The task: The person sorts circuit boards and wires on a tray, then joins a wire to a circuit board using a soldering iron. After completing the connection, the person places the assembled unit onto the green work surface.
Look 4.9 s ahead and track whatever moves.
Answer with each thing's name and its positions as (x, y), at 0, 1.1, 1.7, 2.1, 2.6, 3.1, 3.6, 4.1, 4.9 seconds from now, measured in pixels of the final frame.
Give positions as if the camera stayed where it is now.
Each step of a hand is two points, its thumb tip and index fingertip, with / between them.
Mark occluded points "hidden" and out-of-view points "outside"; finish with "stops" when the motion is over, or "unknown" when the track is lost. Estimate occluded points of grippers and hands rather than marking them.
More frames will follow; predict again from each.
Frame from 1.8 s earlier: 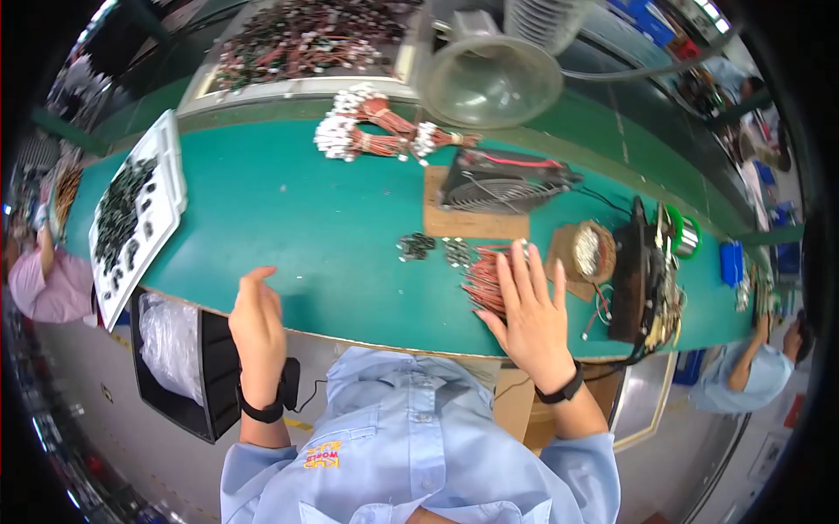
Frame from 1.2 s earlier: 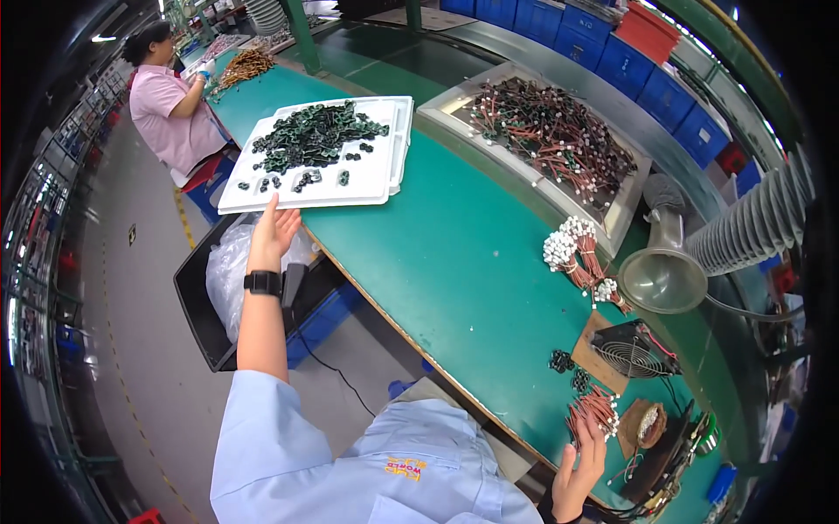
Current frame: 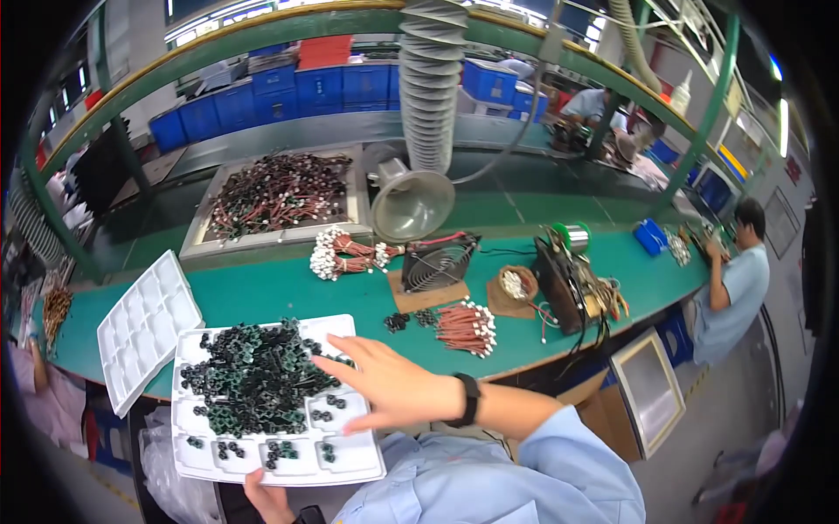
white plastic tray of circuit boards: (273, 400) (296, 405) (299, 406) (297, 404) (297, 406) (296, 405) (279, 412) (267, 404) (267, 403)
handful of small green-black circuit boards: hidden (276, 356) (277, 359) (275, 358) (275, 356) (291, 335) (328, 325) (332, 332) (345, 334)
left hand: (260, 471)/(249, 442) (271, 472)/(262, 446) (271, 472)/(262, 445) (269, 471)/(261, 443) (261, 462)/(266, 440) (259, 462)/(270, 443) (239, 463)/(245, 443) (232, 455)/(241, 437) (233, 453)/(238, 436)
right hand: (351, 426)/(320, 357) (276, 398)/(262, 366) (276, 396)/(263, 372) (275, 393)/(261, 371) (277, 383)/(266, 364) (288, 358)/(285, 341) (325, 342)/(326, 324) (329, 341)/(332, 329) (256, 397)/(253, 359)

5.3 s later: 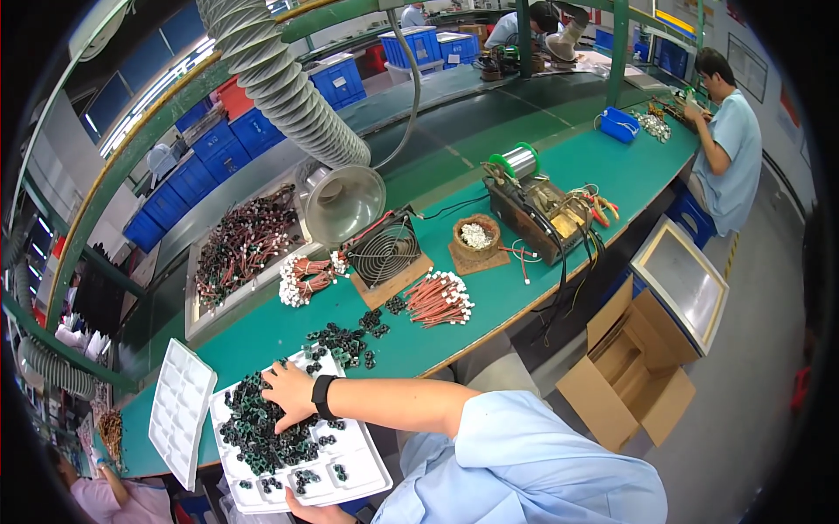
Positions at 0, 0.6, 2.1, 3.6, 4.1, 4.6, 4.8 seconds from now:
white plastic tray of circuit boards: (292, 432) (292, 432) (282, 414) (222, 389) (223, 402) (230, 410) (230, 408)
handful of small green-black circuit boards: (274, 398) (274, 396) (336, 329) (334, 334) (339, 334) (336, 343) (336, 343)
left hand: (310, 485)/(284, 481) (292, 487)/(283, 477) (283, 466)/(275, 455) (217, 444)/(214, 431) (210, 451)/(212, 441) (217, 454)/(221, 440) (217, 452)/(221, 440)
right hand: (281, 430)/(269, 394) (280, 425)/(278, 400) (327, 340)/(337, 331) (326, 344)/(337, 331) (331, 346)/(343, 333) stops

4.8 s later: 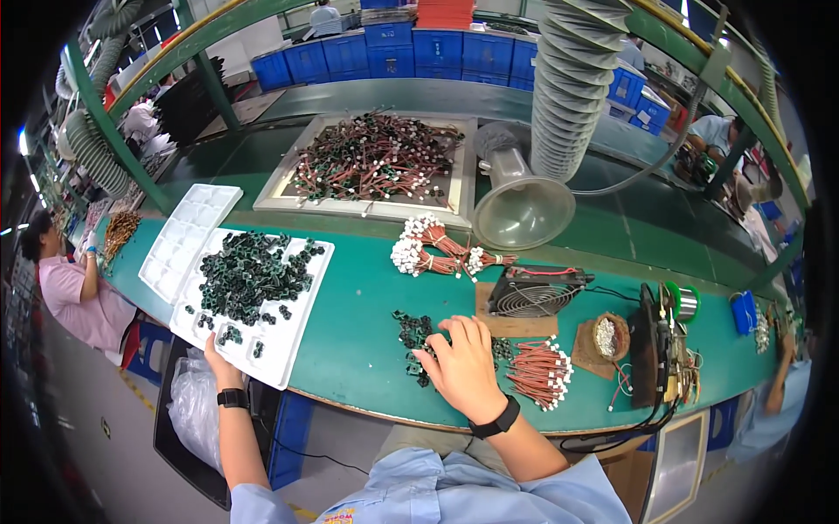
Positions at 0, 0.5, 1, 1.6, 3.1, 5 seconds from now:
white plastic tray of circuit boards: (252, 299) (251, 289) (244, 292) (250, 293) (251, 272) (254, 305)
left hand: (210, 332)/(221, 322) (209, 326)/(224, 315) (204, 328)/(217, 318) (211, 329)/(227, 316) (210, 310)/(222, 303) (112, 217)/(75, 235)
right hand: (422, 353)/(437, 345) (416, 361)/(429, 360) (429, 378)/(439, 379) (442, 374)/(447, 377) unknown

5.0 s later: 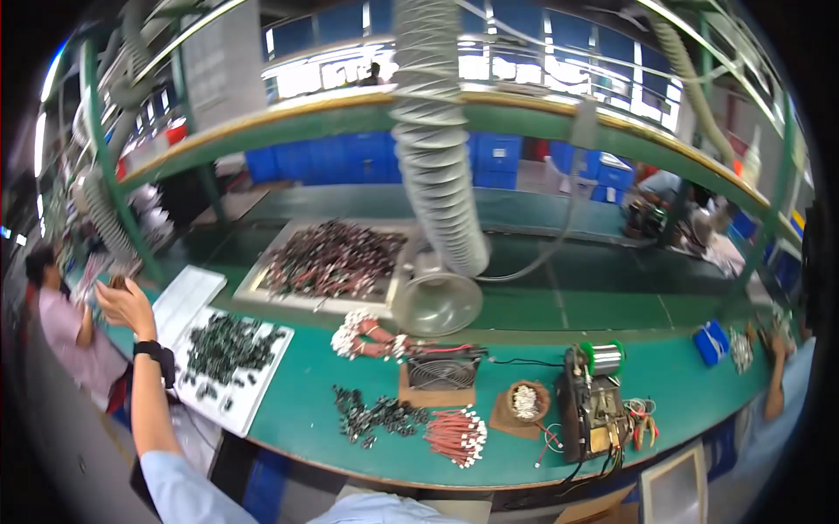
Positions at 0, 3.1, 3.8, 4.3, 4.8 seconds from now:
black smartphone: (118, 284) (535, 74) hidden hidden hidden
left hand: (131, 274)/(103, 277) (541, 90)/(504, 43) (545, 121)/(539, 81) (338, 490)/(346, 466) (335, 443)/(334, 420)

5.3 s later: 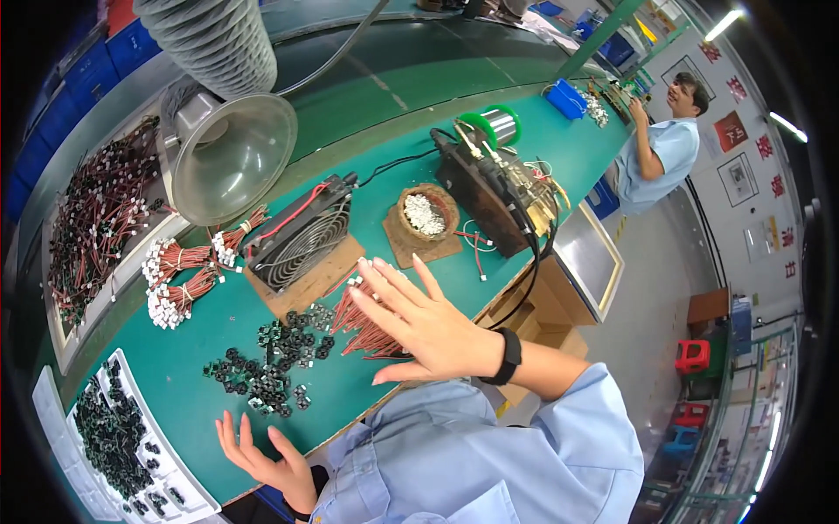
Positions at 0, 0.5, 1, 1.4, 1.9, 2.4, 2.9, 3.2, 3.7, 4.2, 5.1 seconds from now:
black soldering iron: (496, 183) (496, 183) (496, 185) (512, 281) (486, 306) (482, 297) (425, 338) (426, 348) (429, 353) (406, 366) (419, 330)
red-black wire with white connector: hidden hidden hidden hidden (397, 349) (408, 343) (405, 391) (406, 402) (417, 404) (403, 404) (410, 375)
small green-black circuit board: (302, 396) (302, 396) (302, 396) (302, 396) (302, 396) (302, 396) (302, 396) (302, 396) (302, 396) (302, 396) (329, 409)
left hand: (265, 432)/(243, 416) (263, 427)/(241, 417) (266, 421)/(254, 413) (255, 436)/(242, 427) (386, 370)/(382, 359) (385, 362)/(383, 357) (402, 406)/(391, 397) (405, 413)/(394, 412) (400, 409)/(402, 415) (395, 418)/(394, 407) (330, 421)/(319, 414)
right hand: (380, 375)/(361, 293) (527, 212)/(484, 198) (531, 219)/(504, 194) (502, 301)/(509, 274) (484, 337)/(497, 312) (459, 344)/(475, 326) (415, 390)/(431, 377) (413, 398)/(428, 390) (418, 410)/(430, 405) (413, 403)/(408, 402) (413, 375)/(425, 369)

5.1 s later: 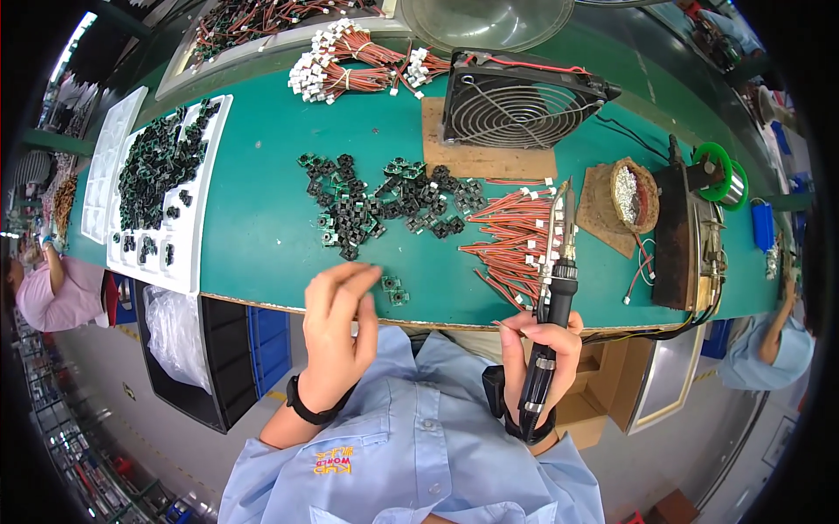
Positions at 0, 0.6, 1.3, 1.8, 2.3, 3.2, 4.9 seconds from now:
black soldering iron: (561, 288) (533, 270) (510, 277) (507, 277) (504, 276) (501, 275) (590, 327)
red-black wire with white connector: (506, 325) (477, 339) (458, 354) (459, 354) (458, 352) (459, 349) (477, 281)
small green-black circuit board: (395, 290) (441, 336) (442, 351) (442, 352) (440, 350) (442, 348) (438, 305)
left hand: (382, 301)/(380, 285) (432, 329)/(435, 309) (426, 344)/(442, 325) (427, 345)/(445, 327) (428, 345)/(443, 325) (428, 344)/(441, 322) (427, 303)/(416, 291)
right hand: (505, 328)/(529, 332) (482, 347)/(521, 328) (454, 355)/(491, 341) (453, 359)/(484, 350) (450, 357)/(486, 343) (450, 357)/(486, 337) (543, 391)/(596, 333)

